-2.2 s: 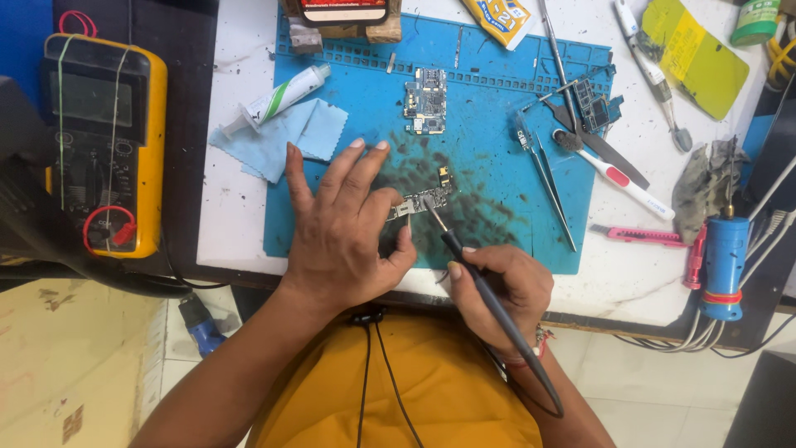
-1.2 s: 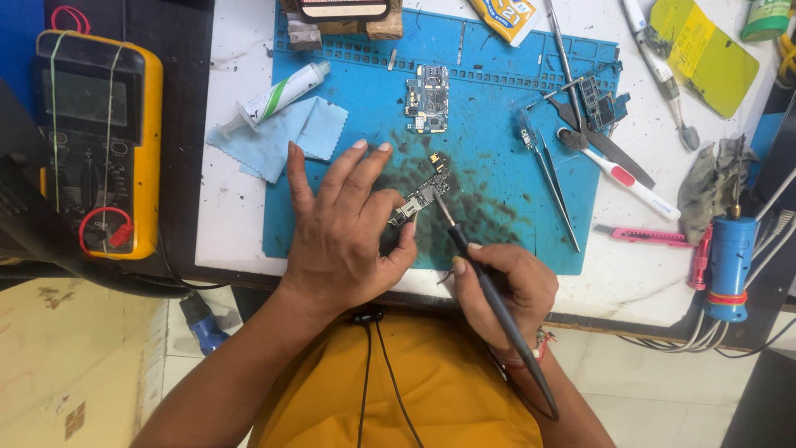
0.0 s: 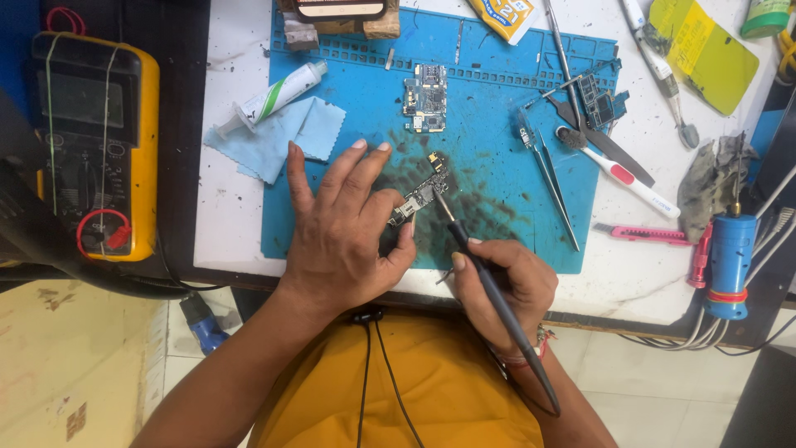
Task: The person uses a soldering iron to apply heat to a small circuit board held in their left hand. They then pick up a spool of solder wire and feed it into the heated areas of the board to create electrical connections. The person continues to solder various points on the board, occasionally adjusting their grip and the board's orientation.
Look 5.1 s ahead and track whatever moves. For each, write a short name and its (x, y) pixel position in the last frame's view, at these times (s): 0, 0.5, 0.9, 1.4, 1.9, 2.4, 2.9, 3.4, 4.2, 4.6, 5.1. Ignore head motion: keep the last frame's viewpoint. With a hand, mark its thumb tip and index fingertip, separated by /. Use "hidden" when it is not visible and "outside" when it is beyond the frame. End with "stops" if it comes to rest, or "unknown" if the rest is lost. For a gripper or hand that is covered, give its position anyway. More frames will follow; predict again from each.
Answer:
black soldering iron: (486, 281) (486, 280) (486, 280) (481, 282) (480, 283) (481, 285) (482, 287) (506, 279) (489, 278) stops
right hand: (459, 255)/(473, 246) (459, 255)/(474, 244) (458, 255)/(474, 243) (454, 256)/(471, 246) (452, 258)/(467, 245) (450, 260)/(465, 247) (452, 260)/(467, 249) (476, 257)/(485, 242) (457, 247)/(472, 242) stops

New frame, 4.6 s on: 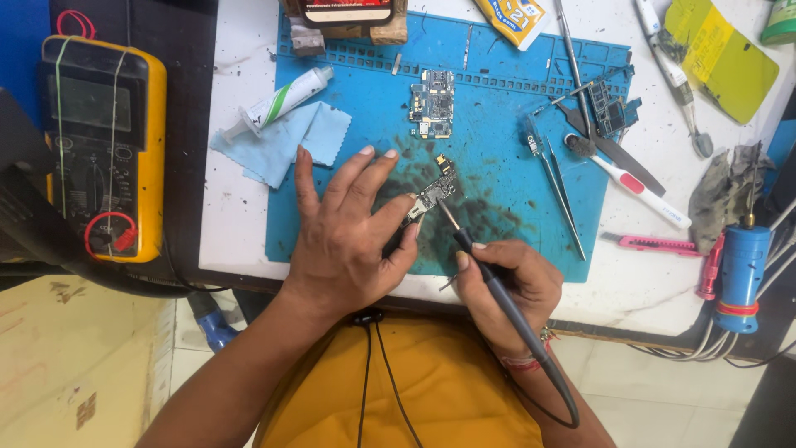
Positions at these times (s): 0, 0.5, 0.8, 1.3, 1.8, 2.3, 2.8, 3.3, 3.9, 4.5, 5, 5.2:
black soldering iron: (494, 285) (492, 286) (494, 285) (494, 286) (496, 287) (492, 282) (516, 294) (523, 446) outside outside outside outside
small narrow circuit board: (429, 197) (428, 197) (429, 197) (429, 197) (430, 197) (428, 197) (429, 201) (451, 220) stops
desk drawer with tools: hidden hidden hidden hidden hidden hidden hidden hidden (593, 358) (604, 361) (586, 318) (596, 322)
left hand: (414, 230)/(408, 202) (414, 230)/(408, 204) (414, 228)/(408, 204) (414, 229)/(406, 205) (415, 228)/(406, 203) (415, 229)/(406, 204) (409, 243)/(403, 223) (506, 390)/(505, 376) (505, 377)/(495, 367) (509, 384)/(495, 376) (640, 360)/(663, 352) (648, 372)/(659, 362)
right hand: (464, 256)/(477, 251) (463, 257)/(478, 252) (464, 256)/(478, 251) (465, 254)/(477, 251) (463, 253)/(475, 249) (462, 252)/(473, 248) (486, 259)/(494, 242) (486, 428)/(504, 418) (457, 445)/(475, 439) (472, 433)/(491, 443) outside outside

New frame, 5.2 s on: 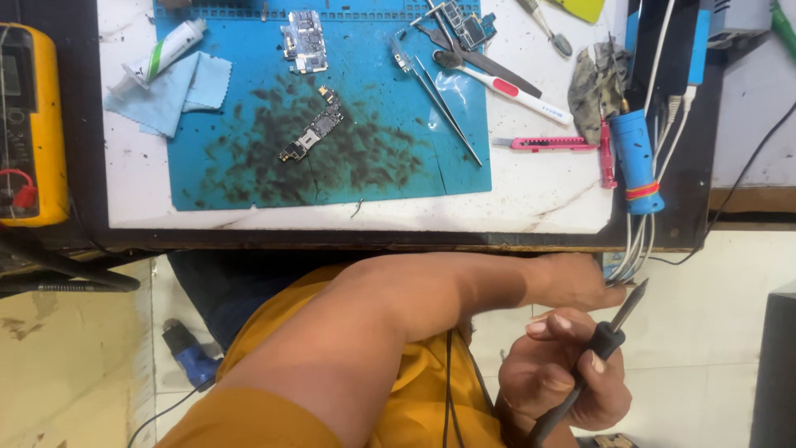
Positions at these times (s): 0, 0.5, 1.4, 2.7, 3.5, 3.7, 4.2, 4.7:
black soldering iron: (588, 363) (589, 335) (420, 217) (437, 194) (441, 309) (433, 312) (443, 287) (409, 296)
purple wire spool: hidden hidden (368, 182) (263, 135) (229, 152) stops
desk drawer with tools: (535, 258) (508, 279) stops
left hand: (599, 301)/(611, 291) (552, 287)/(565, 271) (352, 198)/(349, 153) (266, 144)/(253, 115) (319, 309)/(338, 285) (321, 313)/(332, 291) (349, 307)/(365, 281) (349, 293)/(364, 276)
right hand: (560, 375)/(593, 354) (568, 354)/(598, 330) (382, 208)/(403, 168) (401, 178)/(422, 142) (430, 309)/(411, 300) (429, 313)/(413, 306) (404, 282)/(424, 267) (373, 309)/(381, 289)

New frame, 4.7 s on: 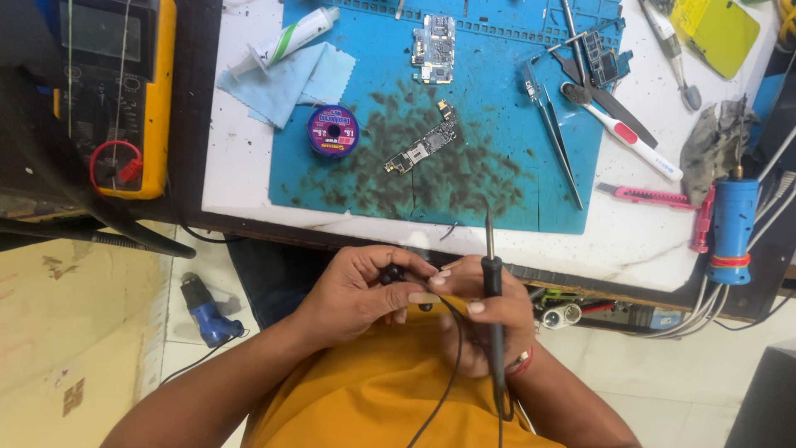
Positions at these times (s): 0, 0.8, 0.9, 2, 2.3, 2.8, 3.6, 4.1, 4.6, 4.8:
black soldering iron: (495, 311) (489, 291) (495, 291) (489, 238) (489, 243) (500, 248) (494, 242) (491, 243) (485, 241) (484, 242)
purple wire spool: (332, 132) (332, 132) (332, 132) (394, 204) (416, 229) (401, 235) hidden hidden hidden hidden
left hand: (418, 292)/(432, 277) (419, 269)/(445, 277) (418, 265)/(436, 276) (387, 194)/(395, 173) (411, 214)/(430, 200) (420, 216)/(432, 207) (420, 163)/(419, 145) (418, 165)/(418, 149) stops
right hand: (447, 315)/(474, 301) (434, 292)/(475, 275) (450, 288)/(484, 272) (448, 231)/(472, 189) (443, 229)/(472, 199) (454, 228)/(482, 206) (470, 215)/(483, 201) (460, 213)/(473, 200) stops

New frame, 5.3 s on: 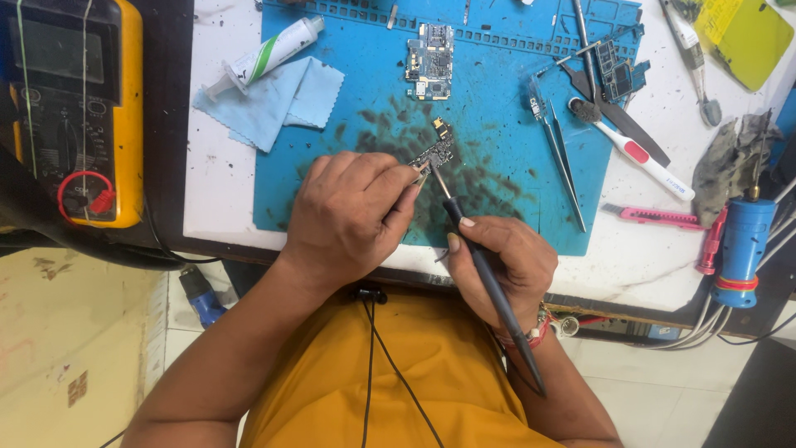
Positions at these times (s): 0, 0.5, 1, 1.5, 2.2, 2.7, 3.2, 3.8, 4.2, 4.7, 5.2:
left hand: (412, 191)/(410, 174) (411, 194)/(412, 165) (411, 192)/(410, 161) (411, 193)/(408, 160) (412, 193)/(406, 160) (412, 193)/(406, 160) (412, 192)/(406, 157) stops

